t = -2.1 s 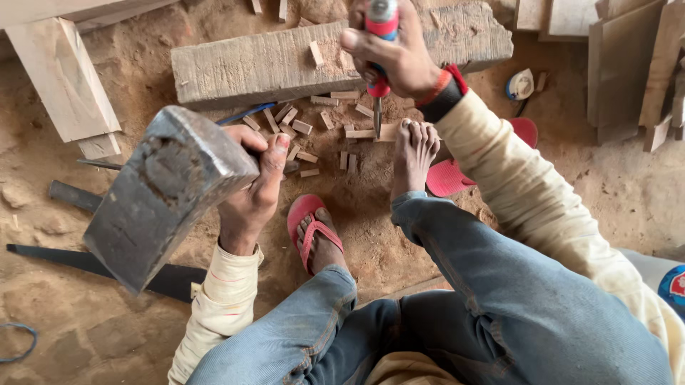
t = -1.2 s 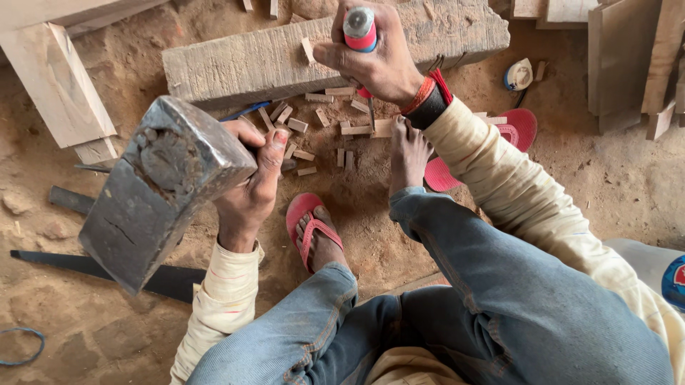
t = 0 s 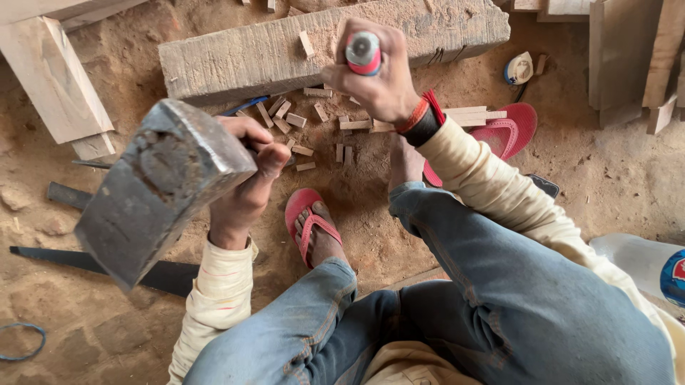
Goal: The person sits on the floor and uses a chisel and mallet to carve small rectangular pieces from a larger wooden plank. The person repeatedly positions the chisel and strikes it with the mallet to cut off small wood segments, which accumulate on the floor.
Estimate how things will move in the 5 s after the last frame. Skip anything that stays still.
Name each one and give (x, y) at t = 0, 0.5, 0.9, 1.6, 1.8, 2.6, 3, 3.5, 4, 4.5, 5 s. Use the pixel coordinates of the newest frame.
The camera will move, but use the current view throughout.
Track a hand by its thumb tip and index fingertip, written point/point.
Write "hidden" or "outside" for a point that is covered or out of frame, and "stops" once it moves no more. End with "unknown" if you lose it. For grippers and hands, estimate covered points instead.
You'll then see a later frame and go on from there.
heavy iron adze hammer with wooden handle: (166, 187) (27, 91) (31, 40) (141, 175) (303, 107) (250, 128) (153, 202) (138, 194) (147, 174) (135, 174) (132, 169)
chisel with red and blue handle: (364, 59) (376, 81) (376, 97) (380, 99) (386, 104) (413, 64) (393, 42) (519, 82) (537, 58) (446, 51) (383, 77)
short wooden plank with tenons: (444, 118) (444, 118) (444, 118) (444, 118) (444, 118) (444, 118) (444, 118) (438, 111) (446, 82) (446, 90) (446, 99)
left hand: (286, 151)/(271, 155) (263, 144)/(259, 130) (253, 177)/(254, 150) (102, 169)/(110, 113) (328, 149)/(313, 121) (323, 147)/(322, 123) (273, 136)/(257, 154) (243, 141)/(230, 158) (243, 125)/(237, 143) (237, 122)/(228, 146) (234, 122)/(224, 142)
right hand: (331, 72)/(346, 62) (351, 100)/(364, 92) (355, 114)/(366, 103) (354, 114)/(364, 104) (356, 118)/(357, 79) (393, 49)/(385, 54) (336, 39)/(365, 39) (484, 82)/(504, 93) (495, 58)/(527, 23) (411, 111)/(391, 99) (369, 137)/(357, 129)

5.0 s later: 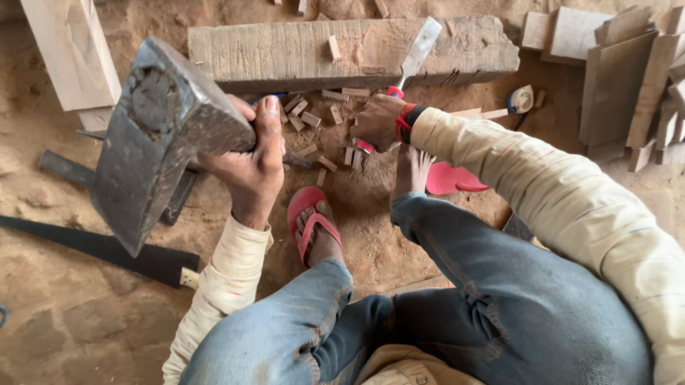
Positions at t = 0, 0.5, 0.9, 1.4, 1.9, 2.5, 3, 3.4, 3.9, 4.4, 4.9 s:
heavy iron adze hammer with wooden handle: (166, 134) (165, 135) (152, 142) (147, 137) (151, 135) (153, 140) (140, 124) (316, 86) (308, 82) outside (317, 101)
chisel with red and blue handle: (398, 90) (374, 18) (355, 52) (357, 55) (367, 62) (380, 100) (390, 96) (408, 100) (396, 101) (382, 107) (392, 111)
left hand: (271, 103)/(258, 122) (272, 103)/(257, 123) (266, 106)/(246, 119) (262, 105)/(245, 120) (270, 103)/(250, 117) (268, 103)/(251, 119) (284, 126)/(232, 68) (347, 141)/(335, 113) (343, 130)/(321, 102) (339, 71)/(300, 27) (337, 135)/(341, 123)
right hand: (378, 145)/(367, 136) (333, 49)/(348, 29) (310, 47)/(335, 44) (312, 63)/(339, 53) (326, 75)/(352, 66) (342, 115)/(364, 105) (350, 108)/(370, 101) (369, 115)/(375, 95) (365, 113)/(381, 87) (360, 125)/(372, 113) (360, 125)/(359, 88)

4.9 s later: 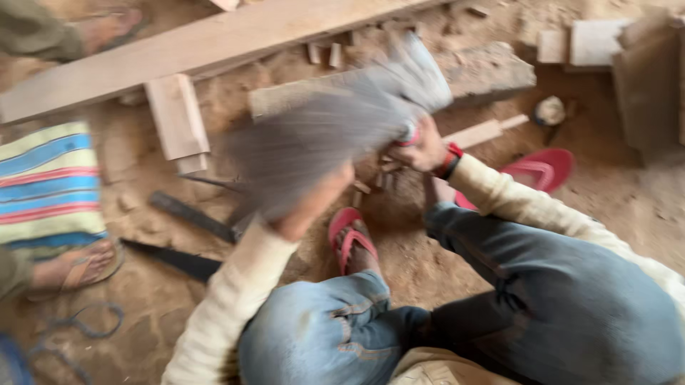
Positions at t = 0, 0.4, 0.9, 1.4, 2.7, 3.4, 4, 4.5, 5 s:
heavy iron adze hammer with wooden handle: (332, 128) (379, 116) (272, 164) (262, 164) (240, 172) (233, 172) (236, 179) (234, 173) (246, 183)
chisel with red and blue handle: (407, 134) (416, 127) (398, 137) (519, 29) (482, 127) (482, 108) (368, 98) (369, 99) (397, 136)
short wooden plank with tenons: (458, 139) (458, 139) (458, 139) (458, 139) (440, 151) (430, 156) (472, 136) stops
left hand: (350, 153)/(353, 143) (371, 147)/(369, 127) (346, 154)/(337, 149) (345, 146)/(331, 153) (319, 145)/(301, 146) (311, 150)/(291, 147) (319, 153)/(298, 149) (316, 147)/(293, 145) (329, 164)/(308, 152)
right hand: (380, 148)/(376, 118) (389, 134)/(381, 120) (378, 150)/(374, 134) (476, 37)/(478, 25) (429, 170)/(415, 147) (424, 150)/(428, 129) (335, 115)/(352, 104) (340, 115)/(355, 106) (380, 158)/(383, 145)

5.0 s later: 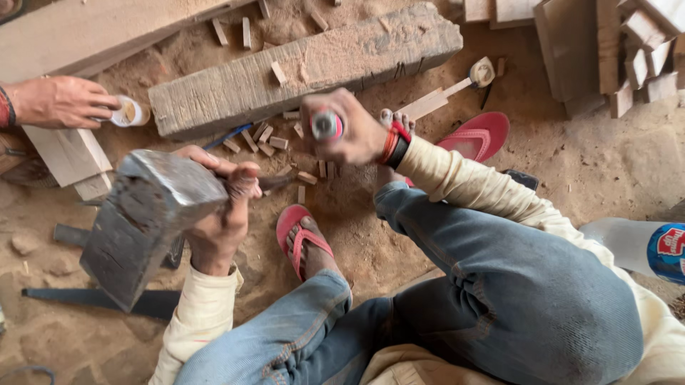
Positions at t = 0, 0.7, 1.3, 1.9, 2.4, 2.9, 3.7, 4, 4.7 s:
heavy iron adze hammer with wooden handle: (148, 219) (72, 192) (164, 255) (273, 171) (279, 165) (297, 181) (146, 244) (171, 241) (82, 351)
chisel with red and blue handle: (327, 126) (342, 146) (343, 153) hidden hidden hidden (463, 40) (465, 51) (309, 207)
left hand: (252, 175)/(224, 165) (244, 193)/(237, 170) (280, 189)/(275, 169) (298, 171)/(295, 151) (297, 181)/(297, 160) (313, 207)/(312, 175) (236, 170)/(209, 185) (258, 162)/(253, 172) (134, 305)/(106, 309)
right hand: (313, 154)/(314, 138) (322, 166)/(327, 152) (333, 176)/(334, 158) (334, 177)/(325, 126) (334, 176)/(331, 112) (344, 175)/(321, 138) outside/(481, 33) (435, 61)/(456, 57) (279, 258)/(262, 246)

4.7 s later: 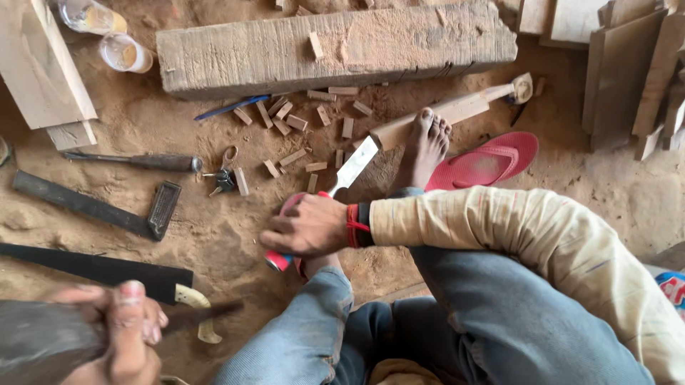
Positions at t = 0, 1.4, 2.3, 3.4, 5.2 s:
heavy iron adze hammer with wooden handle: (53, 340) (165, 288) (85, 305) (139, 309) (127, 323)
chisel with red and blue handle: (323, 200) (318, 181) (449, 38) (519, 102) hidden
short wooden plank with tenons: (433, 118) (433, 118) (433, 118) (492, 60) hidden
left hand: (122, 290)/(86, 290) (236, 273)/(233, 279) (191, 286)/(178, 289) (199, 245)/(155, 256) (183, 260)/(147, 270)
right hand: (284, 250)/(268, 235) (265, 216)/(253, 198) (413, 55)/(440, 35) (488, 98)/(543, 32) unknown

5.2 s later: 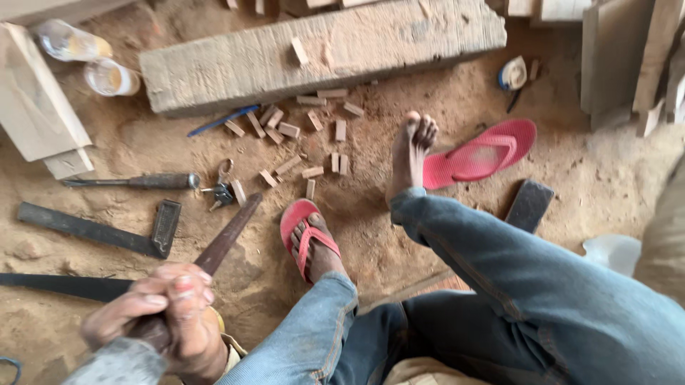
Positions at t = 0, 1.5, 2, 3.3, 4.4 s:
heavy iron adze hammer with wooden handle: (134, 353) (218, 364) (217, 363) (202, 365) (207, 361)
chisel with red and blue handle: hidden (483, 118) (469, 118) (354, 49) (362, 69)
short wooden plank with tenons: hidden (418, 119) (408, 126) (391, 136) (391, 136)
left hand: (184, 284)/(149, 298) (294, 267)/(260, 270) (293, 263)/(256, 269) (285, 261)/(251, 266) (288, 262)/(252, 264)

